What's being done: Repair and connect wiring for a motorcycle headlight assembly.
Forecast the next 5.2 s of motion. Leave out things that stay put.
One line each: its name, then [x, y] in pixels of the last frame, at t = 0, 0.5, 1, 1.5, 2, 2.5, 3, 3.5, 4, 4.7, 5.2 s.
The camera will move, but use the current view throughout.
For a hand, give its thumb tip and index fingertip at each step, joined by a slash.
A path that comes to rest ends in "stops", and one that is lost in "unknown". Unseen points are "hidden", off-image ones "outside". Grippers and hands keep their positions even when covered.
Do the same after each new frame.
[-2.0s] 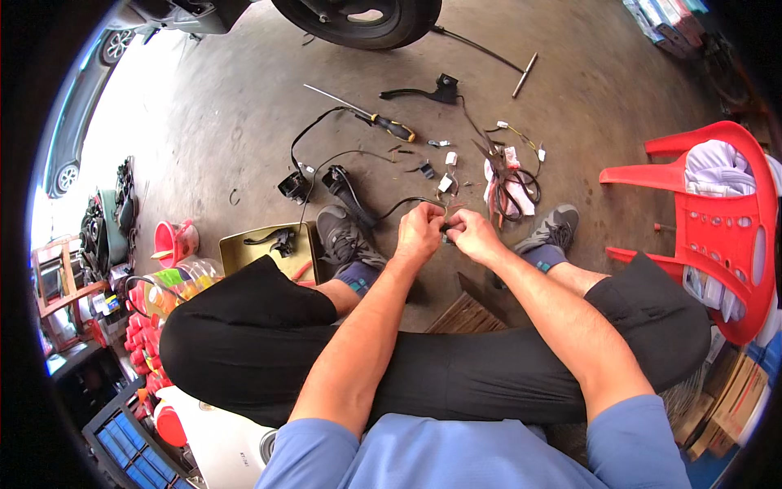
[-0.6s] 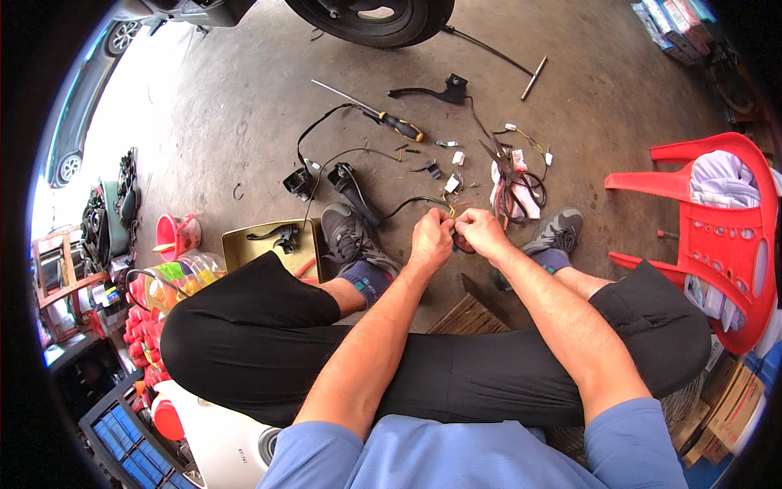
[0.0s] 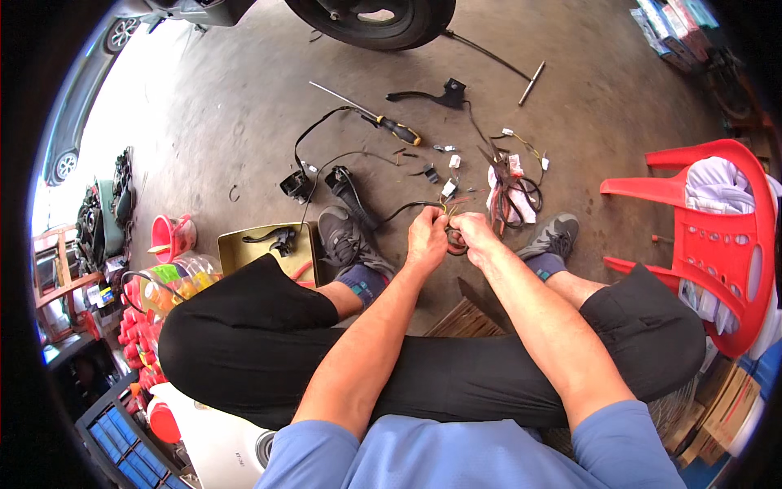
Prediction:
teal connector with short wires: hidden [450, 231] [457, 237] [465, 242] [467, 244] [462, 247] [467, 250] [466, 243] hidden hidden hidden
right hand: [450, 221]/[450, 222] [476, 225]/[483, 215] [451, 218]/[456, 215] [452, 210]/[453, 208] [448, 214]/[448, 218] [446, 214]/[447, 221] [452, 217]/[451, 225] [450, 227]/[450, 221] [448, 218]/[454, 214] [451, 215]/[453, 216] [453, 215]/[455, 209]

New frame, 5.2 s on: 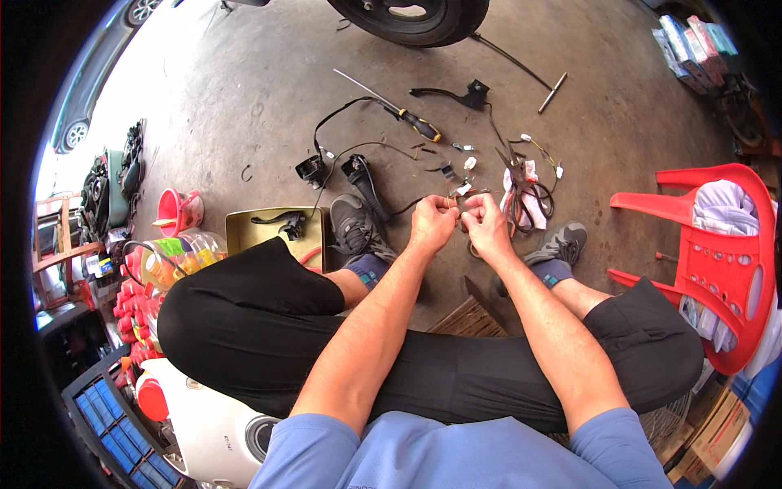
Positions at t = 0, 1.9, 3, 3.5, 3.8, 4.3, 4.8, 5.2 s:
teal connector with short wires: hidden hidden [473, 201] [461, 225] [462, 229] [463, 234] [464, 239] [465, 244]
right hand: [467, 214]/[469, 208] [457, 220]/[465, 224] [470, 233]/[464, 211] [471, 230]/[470, 234] [472, 230]/[472, 233] [463, 218]/[471, 214] stops

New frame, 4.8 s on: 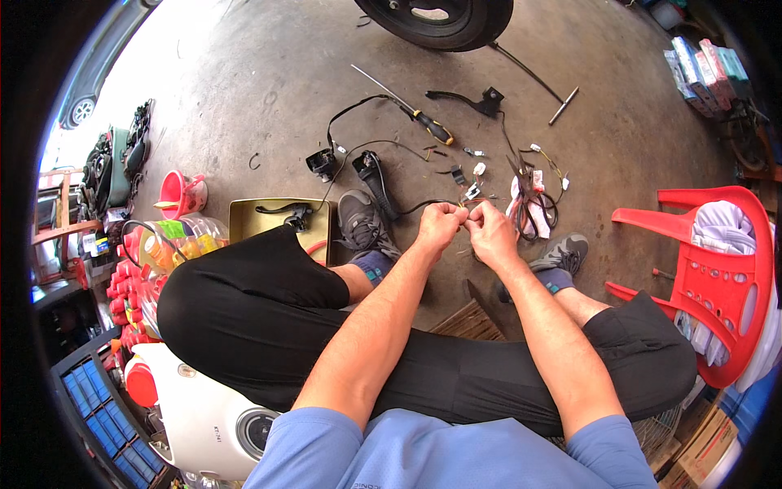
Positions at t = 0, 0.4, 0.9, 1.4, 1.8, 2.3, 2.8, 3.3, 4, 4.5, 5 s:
black wiring harness with white connector: [464, 203] [465, 202] [465, 202] [461, 203] [462, 201] [447, 189] stops
left hand: [465, 211]/[463, 218] [465, 211]/[464, 219] [466, 211]/[465, 219] [458, 204]/[459, 213] [457, 199]/[460, 208] [451, 191]/[456, 199] [469, 203]/[469, 204] [478, 215]/[477, 210] [476, 216]/[475, 212] [473, 210]/[471, 211] [484, 219]/[478, 222]
right hand: [469, 221]/[477, 219] [474, 219]/[478, 221] [471, 218]/[477, 221] [478, 219]/[471, 212] [486, 227]/[477, 217] [474, 231]/[469, 222] [480, 214]/[476, 216] [482, 212]/[479, 218] [484, 211]/[480, 218] [480, 212]/[478, 216] [486, 210]/[488, 210]

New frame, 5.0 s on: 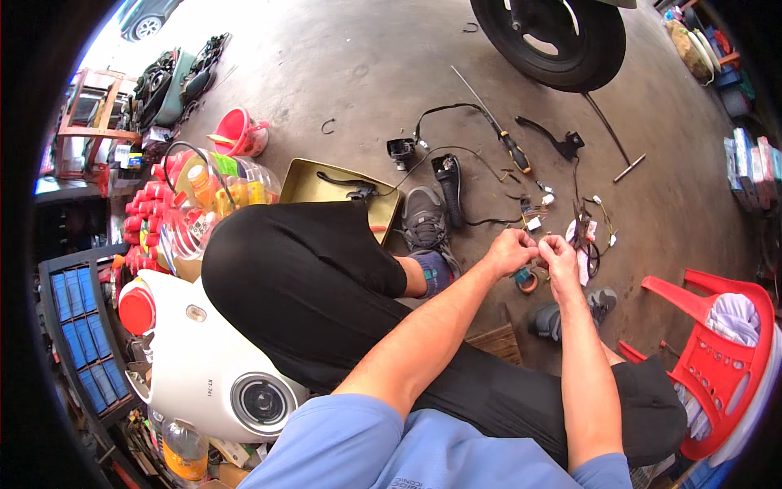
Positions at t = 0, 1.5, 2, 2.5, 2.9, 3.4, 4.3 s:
teal connector with short wires: [523, 274] [518, 260] [519, 262] [519, 268] [537, 243] [537, 242] [526, 254]
left hand: [537, 250]/[529, 251] [523, 236]/[518, 237] [526, 238]/[518, 239] [530, 243]/[520, 242] [527, 239]/[534, 232] [536, 245]/[533, 234] [527, 238]/[531, 234]
right hand: [541, 242]/[541, 242] [535, 241]/[528, 237] [544, 246]/[536, 243] [538, 236]/[536, 237] [545, 234]/[545, 235] [562, 230]/[557, 229] [548, 234]/[548, 234]

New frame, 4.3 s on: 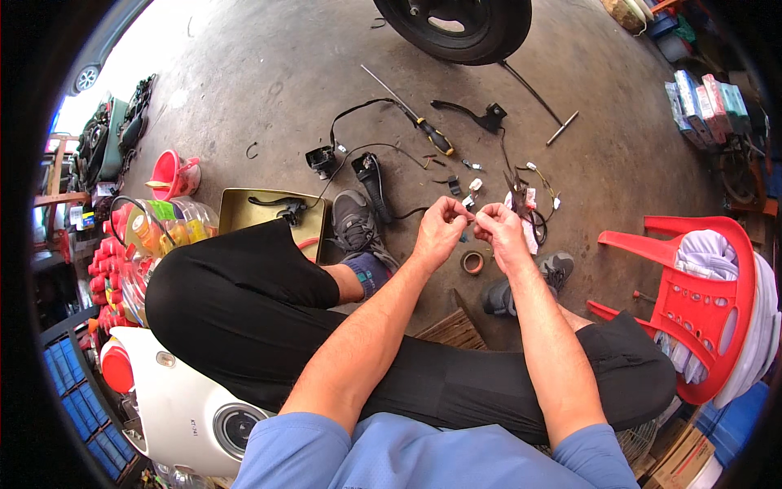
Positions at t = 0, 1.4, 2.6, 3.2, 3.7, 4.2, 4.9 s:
black wiring harness with white connector: [430, 208] [454, 208] stops
left hand: [461, 221]/[465, 215] [448, 214]/[447, 213] [465, 217]/[461, 212] [462, 215]/[458, 214] [464, 213]/[460, 205] [463, 210]/[463, 210] [461, 218]/[458, 213]
right hand: [483, 213]/[484, 212] [465, 207]/[464, 209] [473, 212]/[474, 212] [478, 216]/[473, 207] [479, 213]/[482, 209] [476, 212]/[481, 212] [475, 217]/[476, 213]

